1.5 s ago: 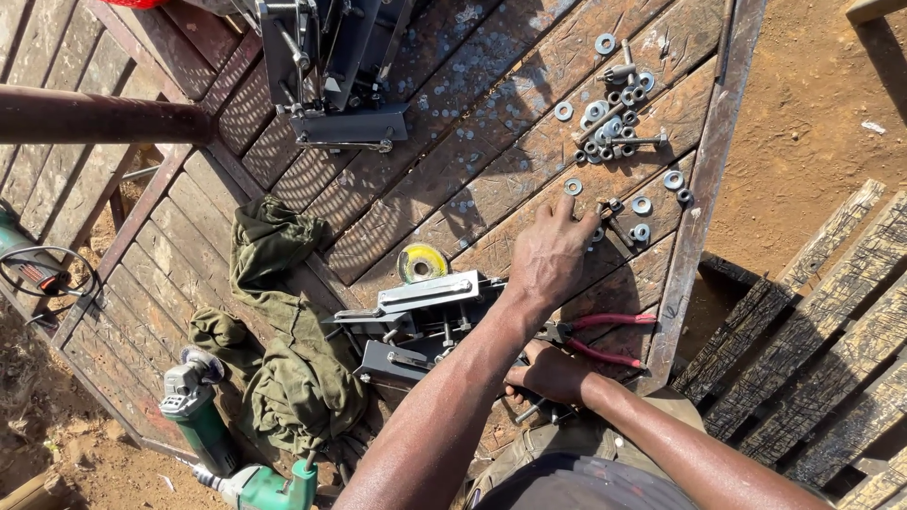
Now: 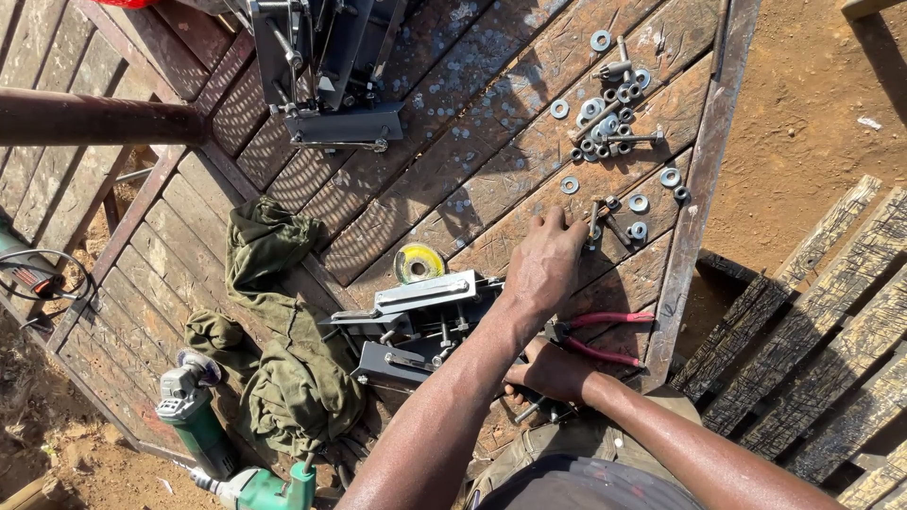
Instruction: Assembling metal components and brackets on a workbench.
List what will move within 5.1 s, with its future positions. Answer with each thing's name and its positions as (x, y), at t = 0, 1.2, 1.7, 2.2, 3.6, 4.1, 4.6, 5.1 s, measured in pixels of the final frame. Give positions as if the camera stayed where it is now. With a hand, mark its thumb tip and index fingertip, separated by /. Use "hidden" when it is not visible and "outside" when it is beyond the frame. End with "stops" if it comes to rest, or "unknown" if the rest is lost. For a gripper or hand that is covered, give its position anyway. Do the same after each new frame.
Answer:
dark angle bracket with two bolts: (539, 399) (541, 398) hidden hidden (536, 364) (523, 432) outside outside
small steel hex nut: hidden hidden hidden hidden hidden (441, 444) outside outside
left hand: (579, 268)/(575, 244) (613, 260)/(598, 255) (622, 249)/(623, 235) (625, 243)/(627, 230) (483, 377)/(476, 368) (444, 449)/(443, 441) outside outside
right hand: (501, 373)/(500, 378) (502, 369)/(501, 369) (510, 360)/(509, 359) (557, 356)/(554, 355) (508, 364)/(507, 356) (494, 425)/(497, 410) outside outside

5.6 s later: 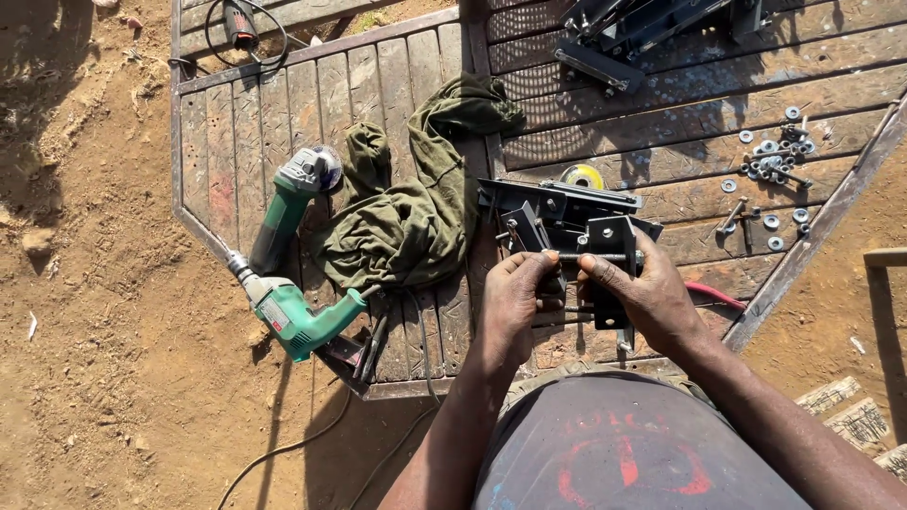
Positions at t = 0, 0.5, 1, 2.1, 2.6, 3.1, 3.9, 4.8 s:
dark angle bracket with two bolts: (611, 273) (632, 287) (664, 298) (627, 299) (614, 265) (628, 257) (682, 266) (644, 270)
small steel hex nut: (553, 255) (574, 274) (603, 275) (569, 281) (558, 253) (574, 241) (637, 235) (594, 249)
left hand: (560, 254)/(557, 264) (584, 274)/(577, 278) (615, 283)/(608, 277) (570, 274)/(571, 279) (555, 249)/(556, 250) (580, 250)/(577, 230) (631, 226)/(637, 233) (589, 248)/(594, 232)
right hand: (565, 263)/(579, 254) (588, 283)/(604, 266) (628, 288)/(643, 285) (582, 295)/(596, 287) (569, 267)/(585, 256) (580, 251)/(594, 245) (644, 246)/(653, 247) (599, 252)/(613, 253)

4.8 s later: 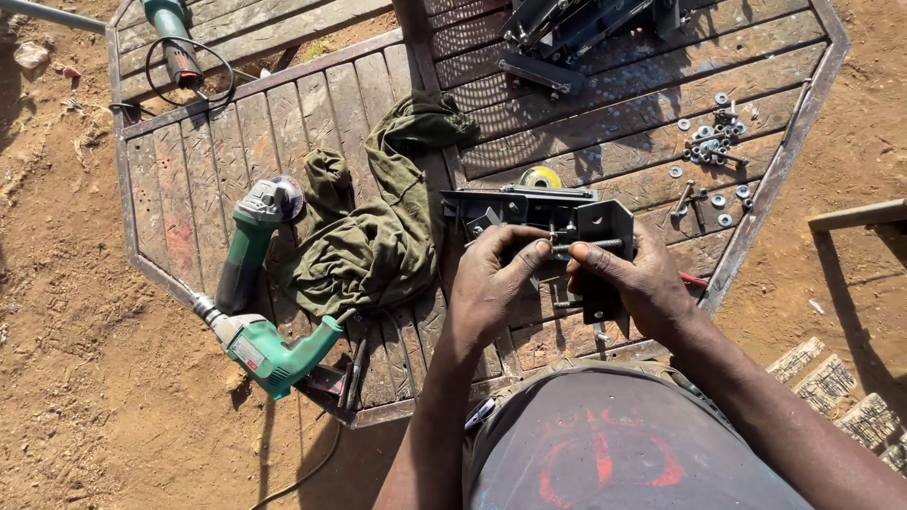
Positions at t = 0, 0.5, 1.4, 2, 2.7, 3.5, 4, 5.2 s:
dark angle bracket with two bolts: (604, 261) (605, 253) (586, 272) (586, 266) (590, 262) (585, 250) (560, 217) (598, 232)
small steel hex nut: (553, 246) (549, 245) (545, 272) (544, 264) (549, 258) (551, 236) (517, 202) (561, 201)
left hand: (548, 246)/(551, 231) (543, 251)/(550, 256) (545, 267)/(550, 263) (538, 262)/(545, 263) (547, 258)/(552, 250) (546, 236)/(547, 229) (511, 187)/(517, 189) (521, 267)/(527, 239)
right hand: (559, 249)/(573, 248) (555, 252)/(565, 248) (547, 278)/(557, 259) (547, 275)/(556, 259) (549, 272)/(560, 255) (540, 245)/(556, 236) (514, 213)/(529, 202) (571, 196)/(585, 205)

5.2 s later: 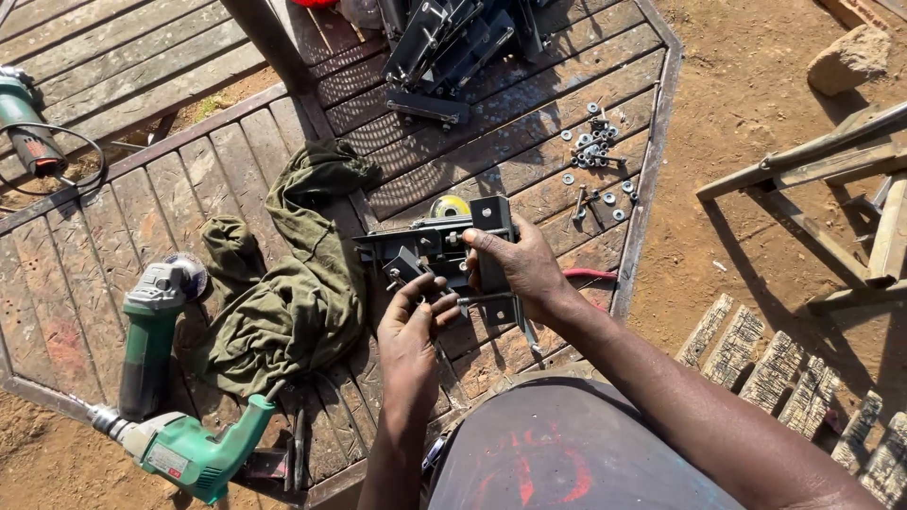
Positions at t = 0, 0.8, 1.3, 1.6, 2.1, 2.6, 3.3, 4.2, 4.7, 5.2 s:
dark angle bracket with two bolts: (495, 261) (486, 262) (488, 261) (486, 263) (486, 263) (487, 264) (485, 263) (486, 255) (499, 240) (494, 250)
small steel hex nut: (453, 238) (442, 244) (444, 244) (444, 240) (444, 241) (446, 241) (446, 238) (445, 234) (460, 215) (458, 224)
small steel hex nut: hidden (449, 307) (452, 306) (447, 306) (444, 307) (444, 307) (444, 304) (451, 297) (451, 279) (466, 287)
left hand: (432, 308)/(434, 278) (452, 302)/(442, 303) (460, 312)/(450, 293) (447, 309)/(443, 292) (450, 313)/(438, 295) (449, 311)/(441, 295) (441, 315)/(442, 295) (439, 294)/(449, 293) (441, 302)/(444, 282) (448, 297)/(457, 280)
right hand: (461, 233)/(477, 237) (448, 240)/(464, 245) (451, 239)/(464, 242) (449, 237)/(463, 241) (452, 237)/(464, 241) (454, 238)/(466, 244) (461, 233)/(465, 242) (456, 226)/(464, 234) (474, 210)/(475, 219) (468, 219)/(470, 229)

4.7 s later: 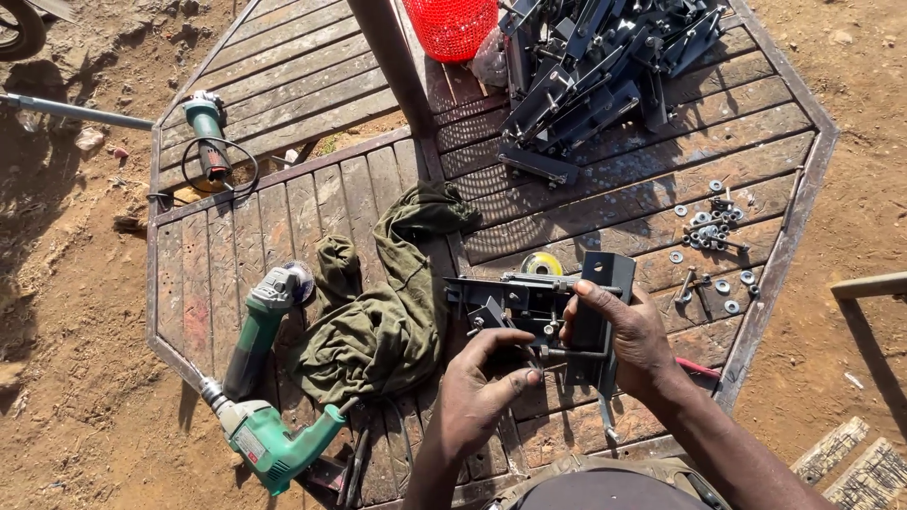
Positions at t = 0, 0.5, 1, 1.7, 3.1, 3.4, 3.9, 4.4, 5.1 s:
dark angle bracket with two bolts: (598, 320) (591, 329) (593, 331) (596, 334) (609, 329) (625, 324) (658, 313) (687, 314) (623, 323)
flat metal strip: (605, 414) (605, 414) (605, 414) (605, 414) (605, 414) (605, 414) (605, 414) (602, 421) (573, 374)
small steel hex nut: (561, 286) (558, 294) (559, 300) (558, 302) (571, 299) (586, 295) (625, 281) (659, 274) hidden
small steel hex nut: (543, 351) (557, 363) (558, 364) (560, 366) (569, 363) (579, 358) (620, 339) (640, 328) hidden
left hand: (529, 373)/(535, 352) (537, 368)/(549, 354) (538, 362)/(556, 371) (543, 360)/(557, 376) (563, 364)/(570, 366) (580, 366)/(587, 361) (611, 342)/(609, 328) (605, 390)/(592, 395) (581, 376)/(583, 375)
right hand: (578, 285)/(576, 292) (569, 293)/(569, 301) (570, 297)/(571, 304) (565, 299)/(575, 313) (579, 299)/(589, 307) (597, 294)/(604, 299) (636, 276)/(641, 284) (678, 279)/(667, 286) (604, 301)/(603, 278)

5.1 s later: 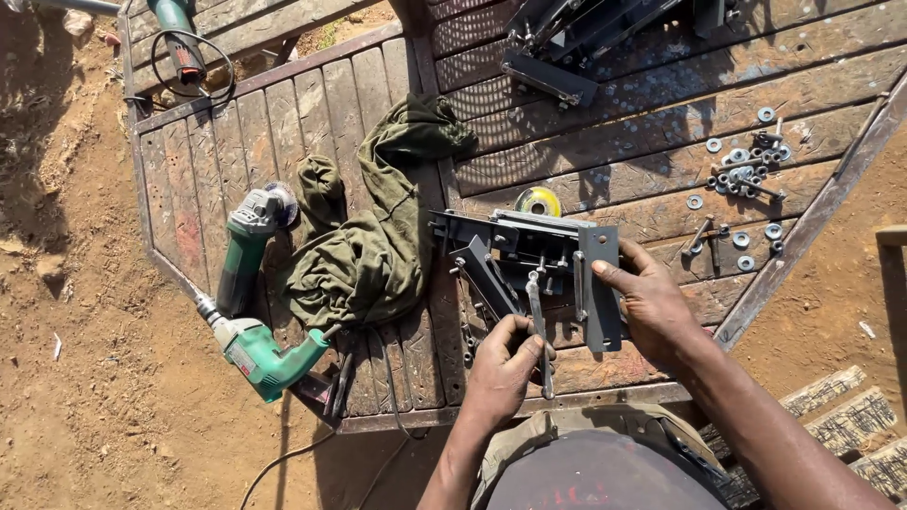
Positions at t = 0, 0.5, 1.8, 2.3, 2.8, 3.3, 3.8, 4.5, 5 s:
dark angle bracket with two bolts: (599, 288) (535, 329) (523, 366) (515, 361) (513, 348) (518, 345) (517, 349) stops
flat metal strip: (540, 333) (521, 347) hidden hidden hidden hidden hidden hidden hidden
small steel hex nut: hidden hidden (460, 337) (453, 321) (452, 302) (450, 307) (448, 310) (458, 305) (451, 320)
left hand: (545, 338)/(550, 335) (515, 347)/(523, 341) (458, 347)/(453, 334) (457, 328)/(454, 306) (446, 302)/(452, 299) (451, 316)/(446, 298) (453, 316)/(443, 291) (459, 320)/(460, 296) (446, 324)/(451, 311)
right hand: (581, 263)/(587, 235) (537, 301)/(537, 284) (535, 309)/(519, 313) (523, 304)/(507, 309) (517, 292)/(502, 292) (529, 293)/(513, 292) (530, 296)/(515, 296) (525, 295)/(507, 300) (525, 300)/(504, 298)

